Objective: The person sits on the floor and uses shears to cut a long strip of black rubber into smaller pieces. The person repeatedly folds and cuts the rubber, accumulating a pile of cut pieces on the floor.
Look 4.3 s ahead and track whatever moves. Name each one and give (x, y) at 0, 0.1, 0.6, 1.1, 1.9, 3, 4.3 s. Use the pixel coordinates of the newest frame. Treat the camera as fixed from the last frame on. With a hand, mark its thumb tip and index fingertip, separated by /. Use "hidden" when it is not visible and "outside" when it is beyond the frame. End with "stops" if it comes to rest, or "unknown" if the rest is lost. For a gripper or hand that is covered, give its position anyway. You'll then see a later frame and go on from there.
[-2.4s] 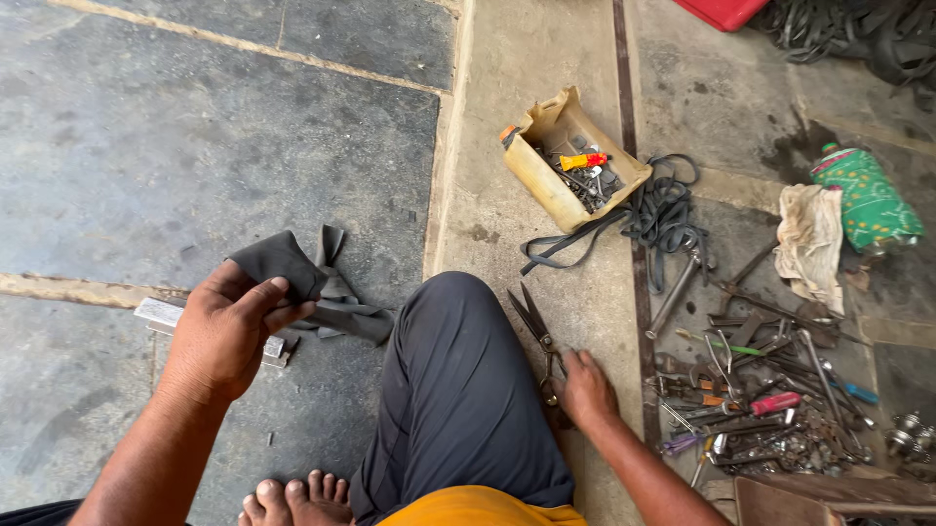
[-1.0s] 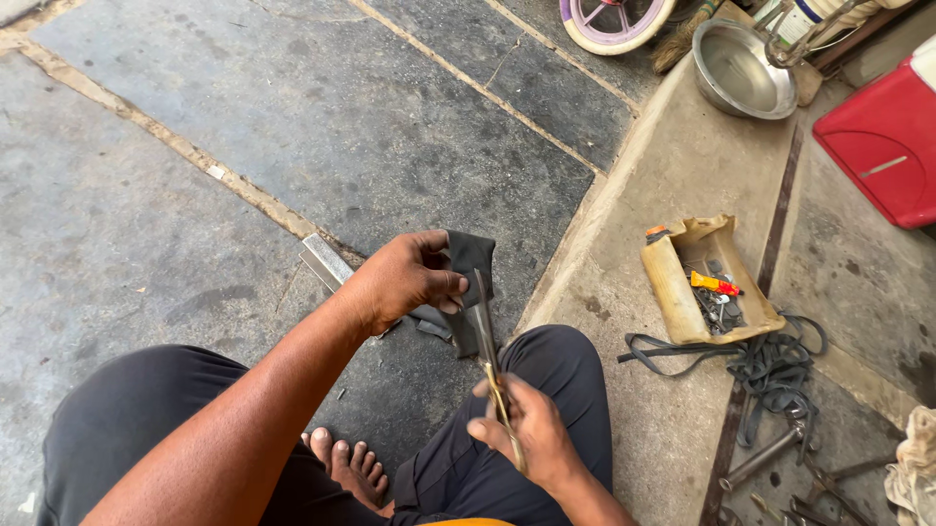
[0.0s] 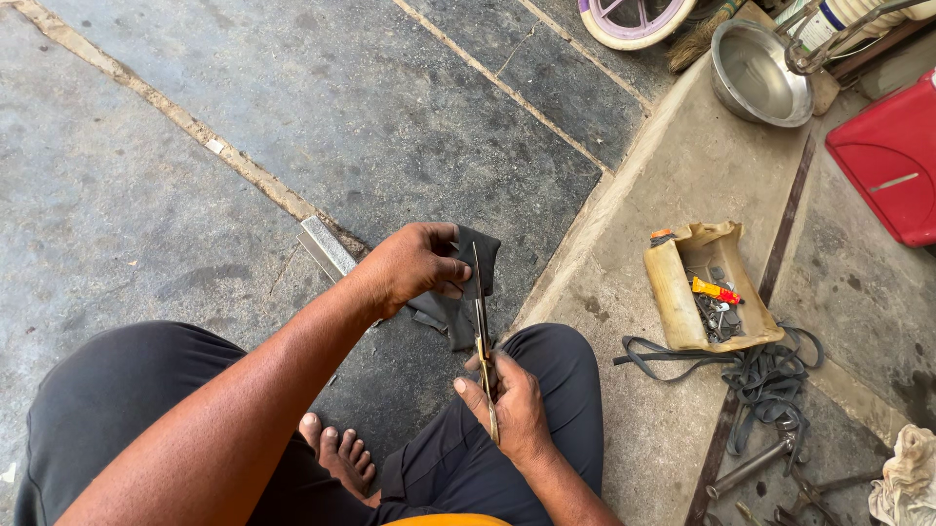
left hand: (469, 271)/(478, 257) (470, 271)/(476, 256) (468, 268)/(473, 248) (474, 288)/(485, 251) (468, 269)/(473, 252) (472, 288)/(478, 252) (477, 289)/(479, 243)

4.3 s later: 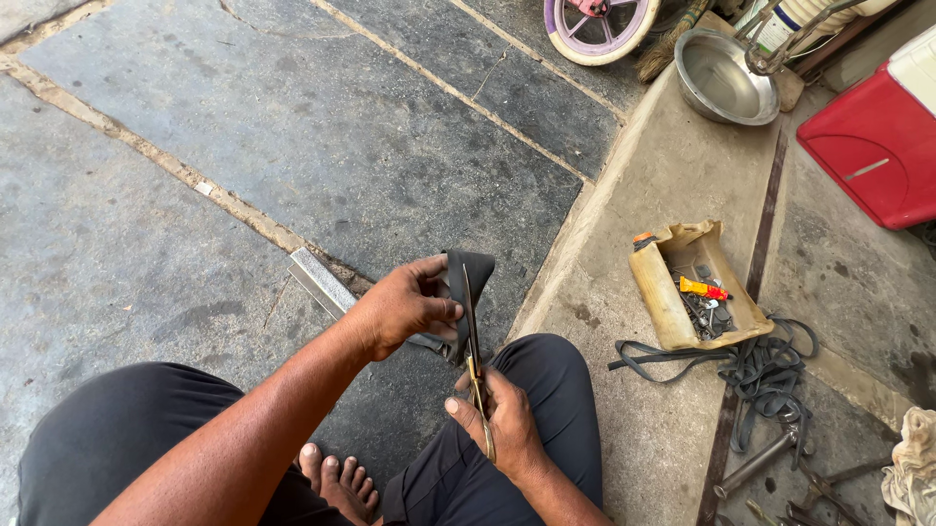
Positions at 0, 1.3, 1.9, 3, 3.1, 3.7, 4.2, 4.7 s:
left hand: (459, 310)/(459, 265) (448, 300)/(456, 262) (449, 285)/(458, 260) (452, 301)/(458, 261) (451, 294)/(459, 266) (452, 301)/(460, 262) (457, 311)/(464, 261) (455, 311)/(462, 270)

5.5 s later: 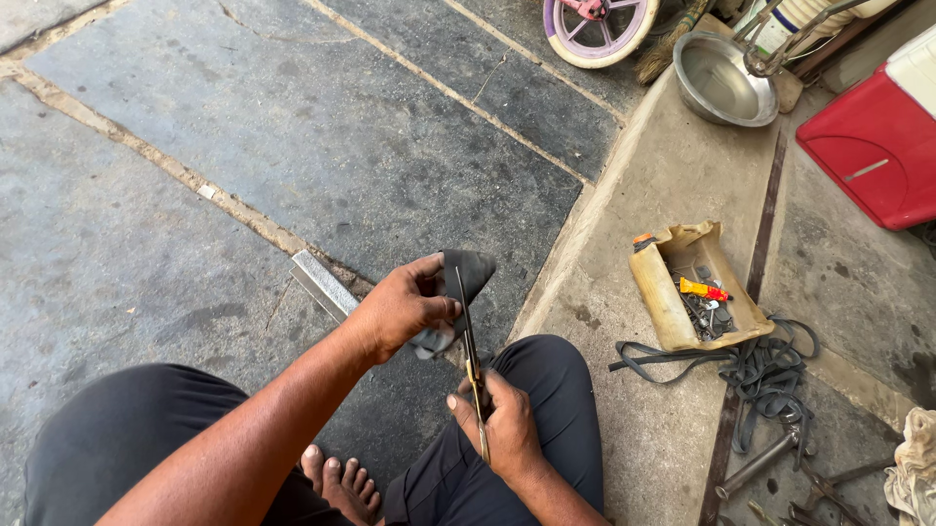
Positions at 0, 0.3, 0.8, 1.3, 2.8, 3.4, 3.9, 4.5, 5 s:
left hand: (453, 310)/(450, 264) (446, 289)/(455, 265) (452, 306)/(461, 265) (455, 310)/(464, 275) (453, 303)/(462, 271) (456, 309)/(464, 264) (458, 305)/(463, 281) (452, 303)/(458, 274) (443, 281)/(452, 256)

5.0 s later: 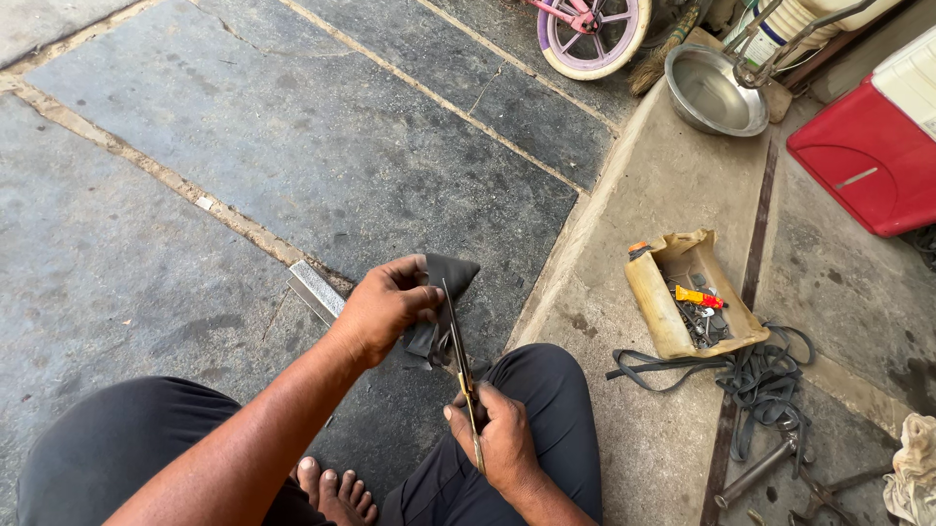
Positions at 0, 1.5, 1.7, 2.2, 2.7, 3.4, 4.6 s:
left hand: (439, 295)/(447, 269) (437, 315)/(430, 273) (446, 317)/(435, 271) (437, 310)/(445, 282) (443, 311)/(446, 291) (440, 302)/(448, 286) (444, 318)/(451, 280)

